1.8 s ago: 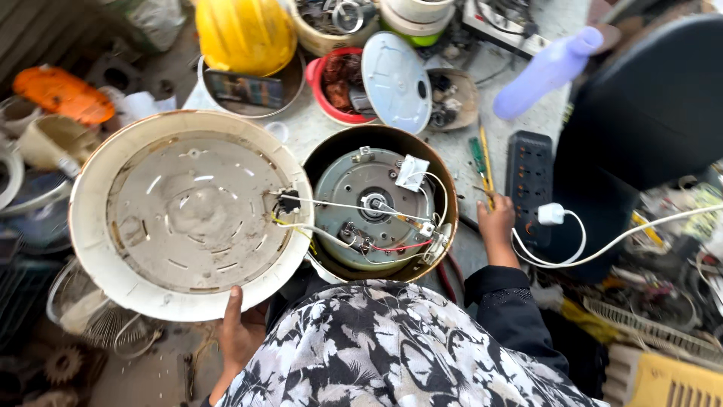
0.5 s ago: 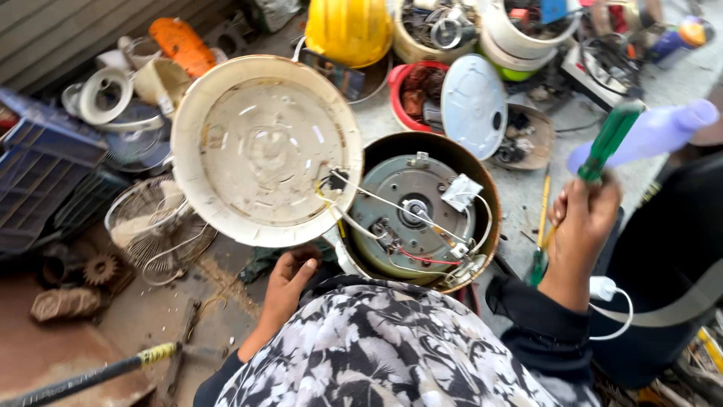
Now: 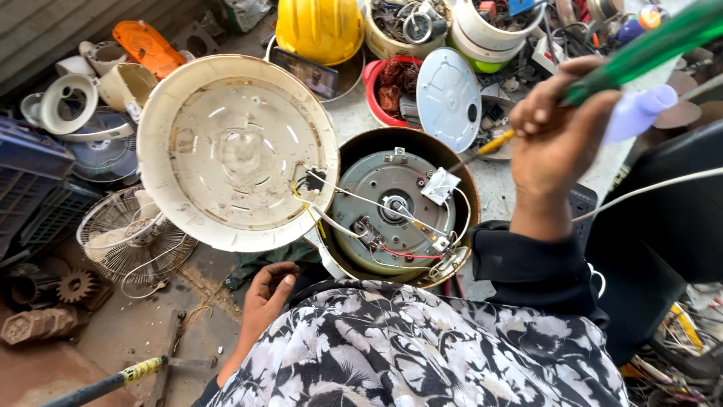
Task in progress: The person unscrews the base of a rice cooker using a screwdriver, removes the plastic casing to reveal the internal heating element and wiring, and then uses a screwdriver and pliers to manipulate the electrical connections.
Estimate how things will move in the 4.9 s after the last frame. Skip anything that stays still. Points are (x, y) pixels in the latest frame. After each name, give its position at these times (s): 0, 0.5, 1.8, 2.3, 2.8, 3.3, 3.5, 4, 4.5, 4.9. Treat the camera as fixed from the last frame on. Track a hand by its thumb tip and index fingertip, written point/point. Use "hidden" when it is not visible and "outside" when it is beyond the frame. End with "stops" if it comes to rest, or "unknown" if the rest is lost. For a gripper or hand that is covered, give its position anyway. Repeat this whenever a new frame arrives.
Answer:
dark green-handled screwdriver with yellow shaft: (554, 104) (527, 127) (524, 129) (505, 121) (510, 127) (485, 126) (471, 122) (448, 121) (480, 123) (472, 124)
left hand: (291, 278)/(292, 267) (291, 283)/(293, 272) (296, 288)/(298, 276) (298, 287)/(298, 275) (345, 218)/(350, 201) (457, 149)/(466, 128) (448, 147)/(453, 133) (434, 157)/(436, 138) (438, 164)/(443, 147) (438, 168)/(440, 154)
right hand: (616, 105)/(569, 80) (581, 96)/(560, 84) (570, 90)/(554, 86) (560, 66)/(584, 33) (584, 79)/(561, 76) (530, 62)/(531, 74) (502, 70)/(502, 79) (461, 83)/(460, 64) (537, 59)/(530, 61) (527, 82)/(505, 74)

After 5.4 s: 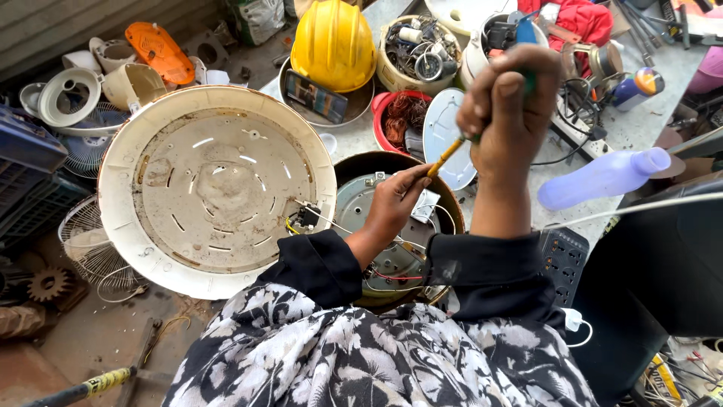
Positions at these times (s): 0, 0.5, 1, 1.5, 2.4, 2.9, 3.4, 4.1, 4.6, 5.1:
dark green-handled screwdriver with yellow shaft: (467, 136) (477, 148) (478, 147) (466, 138) (467, 131) (468, 149) stops
right hand: (517, 85)/(501, 75) (540, 96)/(533, 94) (538, 94)/(531, 95) (516, 59)/(501, 86) (527, 49)/(501, 78) (518, 79)/(506, 97) (530, 77)/(515, 96) (522, 74)/(509, 94) (520, 89)/(503, 99) (537, 106)/(513, 94)

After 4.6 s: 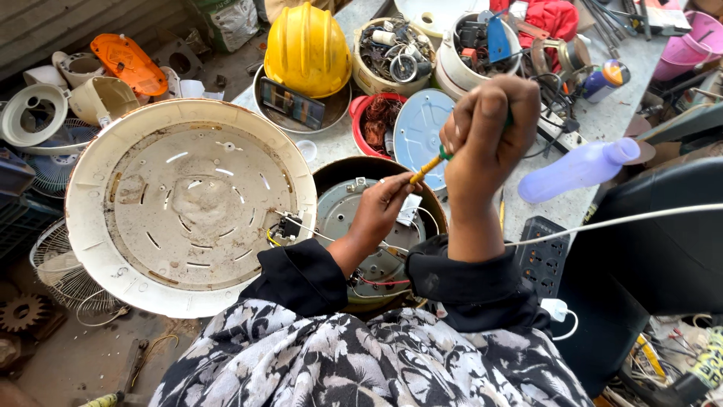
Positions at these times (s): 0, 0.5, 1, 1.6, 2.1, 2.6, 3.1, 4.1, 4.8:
dark green-handled screwdriver with yellow shaft: (445, 153) (448, 155) (442, 164) (467, 130) (455, 146) (456, 142) (454, 146) (450, 155) (443, 146)
right hand: (496, 98)/(481, 107) (513, 115)/(490, 103) (537, 130)/(478, 122) (555, 60)/(523, 72) (507, 95)/(501, 100) (502, 81)/(495, 92) (497, 89)/(491, 95) (493, 108)/(473, 111) (494, 109)/(458, 111)

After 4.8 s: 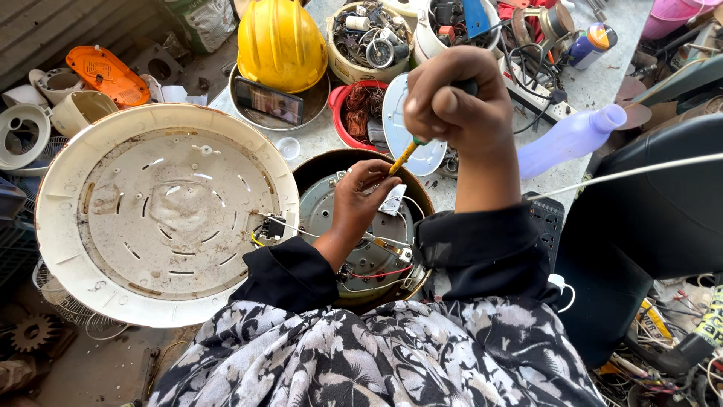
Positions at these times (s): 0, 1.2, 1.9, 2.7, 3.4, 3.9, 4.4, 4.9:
dark green-handled screwdriver with yellow shaft: (418, 140) (379, 154) (478, 233) (536, 206) (455, 221) (454, 234) stops
long translucent green-handled screwdriver with yellow shaft: hidden hidden (497, 230) (497, 230) (497, 230) (501, 236) (611, 296) (460, 242)
left hand: (396, 181)/(390, 168) (392, 182)/(391, 170) (398, 185)/(400, 172) (369, 162)/(375, 153) (368, 164)/(373, 156) (372, 160)/(376, 151) (382, 157)/(384, 147) (305, 196)/(305, 182)
right hand: (451, 103)/(416, 109) (430, 64)/(431, 65) (568, 171)/(578, 176) (636, 199)/(634, 193) (471, 233)/(473, 228) (487, 234)/(498, 216) (528, 193)/(526, 183) (470, 154)/(467, 147)

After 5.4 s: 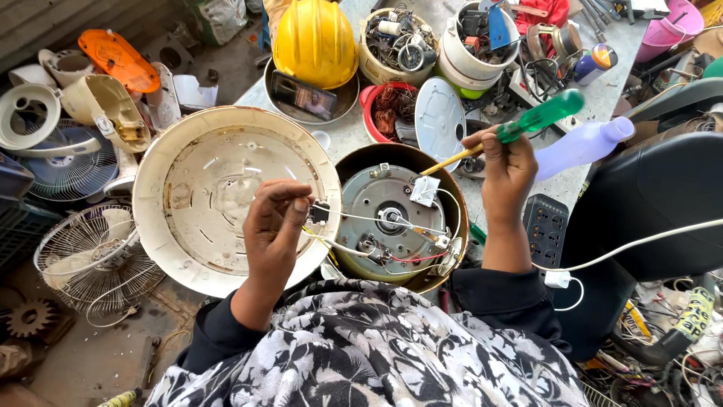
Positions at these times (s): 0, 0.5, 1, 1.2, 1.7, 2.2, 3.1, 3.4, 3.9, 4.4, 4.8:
long translucent green-handled screwdriver with yellow shaft: (495, 138) (477, 144) (590, 155) (624, 155) (660, 163) (614, 190) (569, 200) (563, 206) (569, 206) (498, 144) (503, 124)
left hand: (304, 203)/(303, 192) (284, 216)/(284, 205) (311, 217)/(309, 206) (321, 216)/(320, 204) (323, 204)/(324, 194) (295, 211)/(294, 199) (269, 234)/(269, 225) (263, 240)/(261, 230) (267, 239)/(268, 230) (387, 177)/(384, 126) (493, 108)/(502, 82)
right hand: (487, 137)/(485, 132) (494, 137)/(488, 135) (523, 148)/(512, 149) (532, 156)/(520, 155) (532, 169)/(523, 165) (551, 172)/(543, 169) (537, 163)/(529, 157) (537, 164)/(528, 160) (536, 164)/(528, 160) (471, 116)/(465, 115) (469, 146)/(479, 117)

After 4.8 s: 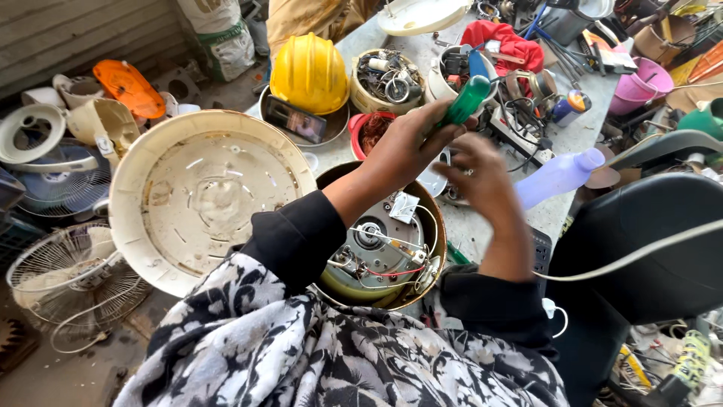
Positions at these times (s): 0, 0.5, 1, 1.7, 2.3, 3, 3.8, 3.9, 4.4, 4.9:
long translucent green-handled screwdriver with yellow shaft: (443, 124) (456, 148) (454, 158) (451, 122) (441, 120) (441, 140) (439, 144) (442, 137) (451, 139) (450, 163)
left hand: (458, 131)/(466, 109) (456, 166)/(465, 158) (444, 179)/(451, 171) (373, 201)/(352, 154) (361, 207)/(354, 156) (374, 217)/(373, 176) (384, 214)/(378, 166) (384, 215)/(379, 164) (431, 186)/(437, 175) (423, 195)/(428, 182)
right hand: (441, 169)/(451, 143) (509, 58)/(484, 102) (538, 109)/(501, 153) (513, 43)/(485, 96) (522, 68)/(496, 109) (500, 58)/(473, 101) (537, 141)/(499, 170) (548, 97)/(510, 150) (516, 82)/(490, 104) (563, 127)/(510, 157)

